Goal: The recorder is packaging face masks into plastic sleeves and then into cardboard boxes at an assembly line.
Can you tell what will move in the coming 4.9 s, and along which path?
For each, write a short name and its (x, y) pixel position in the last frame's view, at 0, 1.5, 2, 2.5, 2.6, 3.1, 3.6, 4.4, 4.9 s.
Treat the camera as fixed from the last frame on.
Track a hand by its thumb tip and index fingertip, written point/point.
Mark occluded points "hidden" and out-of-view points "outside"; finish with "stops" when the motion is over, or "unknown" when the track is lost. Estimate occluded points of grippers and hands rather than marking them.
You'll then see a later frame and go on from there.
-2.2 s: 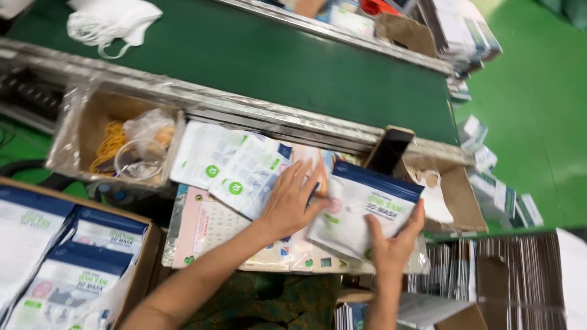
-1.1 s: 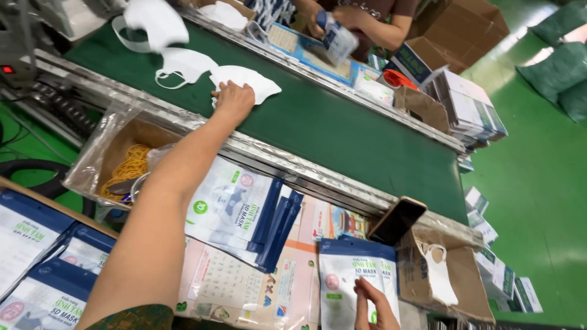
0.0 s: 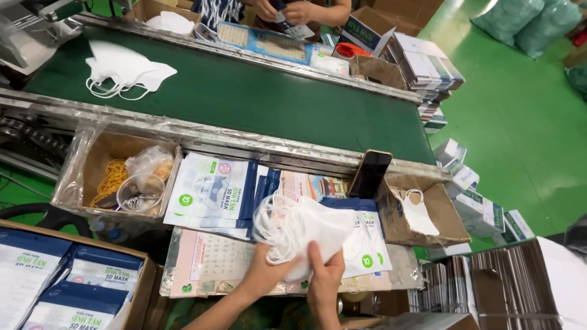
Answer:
white and blue mask pouch: (213, 192) (213, 192) (213, 192) (213, 192) (217, 187) (254, 200) (277, 230) (295, 244) (311, 228)
stack of white face masks: (305, 231) (285, 228) (271, 252) (312, 232) (321, 226) (307, 235) (303, 288) hidden hidden
left hand: (301, 284)/(303, 243) (279, 264)/(278, 236) (274, 264)/(273, 246) (276, 192)/(272, 188) (263, 177)/(254, 176) (275, 209)/(276, 208) (308, 239)/(299, 205) (299, 252)/(300, 237) (298, 243)/(303, 240)
right hand: (322, 244)/(330, 230) (293, 245)/(303, 217) (277, 262)/(282, 230) (304, 246)/(315, 232) (313, 240)/(322, 228) (298, 225)/(305, 208) (305, 245)/(304, 232) (309, 256)/(310, 235) (318, 249)/(331, 233)

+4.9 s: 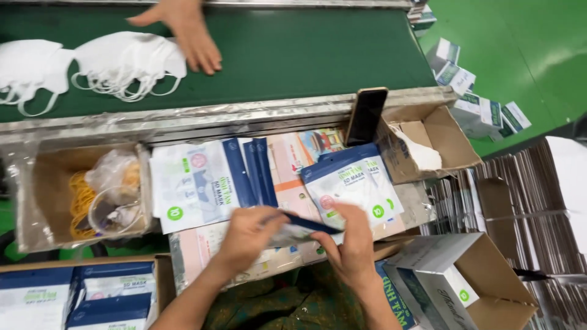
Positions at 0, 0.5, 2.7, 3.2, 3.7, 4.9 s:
white and blue mask pouch: (301, 230) (333, 198) (343, 170) stops
stack of white face masks: (32, 70) (32, 70) (32, 70) (32, 70) (103, 50) (285, 207)
left hand: (292, 229)/(298, 223) (303, 212)/(279, 183) (180, 83)/(155, 40) (174, 84)/(153, 38) (131, 59)/(114, 44) (277, 253)/(275, 208)
right hand: (316, 229)/(326, 211) (338, 209)/(365, 174) unknown

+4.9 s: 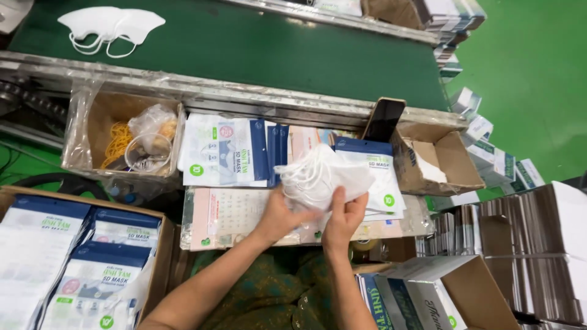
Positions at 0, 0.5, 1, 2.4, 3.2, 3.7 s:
stack of white face masks: (323, 180) (302, 220) (294, 217) (325, 202) (326, 202) (313, 204)
left hand: (309, 217)/(310, 184) (299, 229)/(290, 189) (291, 241)/(296, 207) (300, 179)/(335, 181) (303, 180)/(336, 182) (297, 199)/(306, 184)
right hand: (345, 190)/(355, 179) (302, 222)/(305, 200) (285, 227)/(303, 188) (328, 219)/(356, 181) (335, 215)/(356, 183) (324, 232)/(384, 178)

